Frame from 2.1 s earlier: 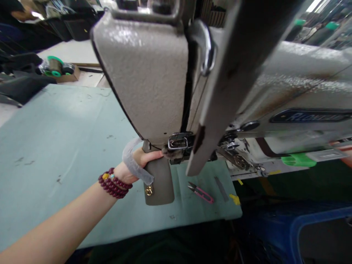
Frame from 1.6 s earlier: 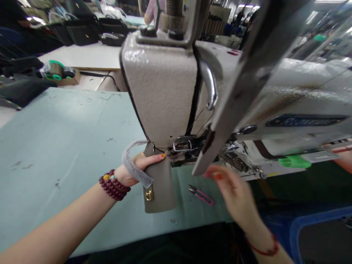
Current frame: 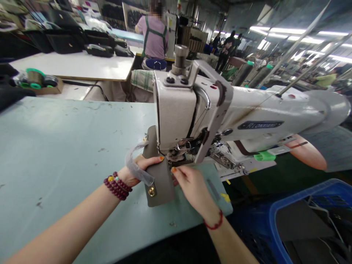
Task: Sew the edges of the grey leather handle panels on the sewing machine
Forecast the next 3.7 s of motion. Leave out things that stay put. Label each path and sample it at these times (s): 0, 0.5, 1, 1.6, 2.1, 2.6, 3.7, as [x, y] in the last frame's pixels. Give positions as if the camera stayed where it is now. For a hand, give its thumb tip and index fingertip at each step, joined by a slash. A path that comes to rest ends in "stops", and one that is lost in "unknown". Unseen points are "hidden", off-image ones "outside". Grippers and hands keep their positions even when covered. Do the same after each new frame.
grey leather panel with wrapped handle: [158, 167] [158, 166] [163, 173] [161, 175] [161, 172] [162, 176] [149, 171]
left hand: [164, 159]/[168, 154] [165, 158]/[167, 152] [166, 165]/[164, 159] [173, 173]/[168, 167] [172, 165]/[169, 163] [168, 162]/[168, 154] [144, 158]/[149, 155]

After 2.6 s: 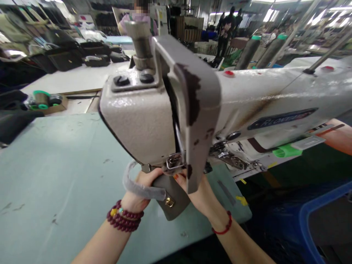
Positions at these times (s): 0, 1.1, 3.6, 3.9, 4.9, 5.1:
grey leather panel with wrapped handle: [164, 188] [149, 184] [138, 184] [143, 181] [133, 183] [132, 188]
left hand: [168, 171]/[169, 162] [142, 170]/[149, 165] unknown
right hand: [175, 174]/[176, 184] [171, 187]/[167, 198] [179, 182]/[177, 191] [176, 177]/[175, 191] [168, 176]/[172, 192] [169, 175]/[173, 191]

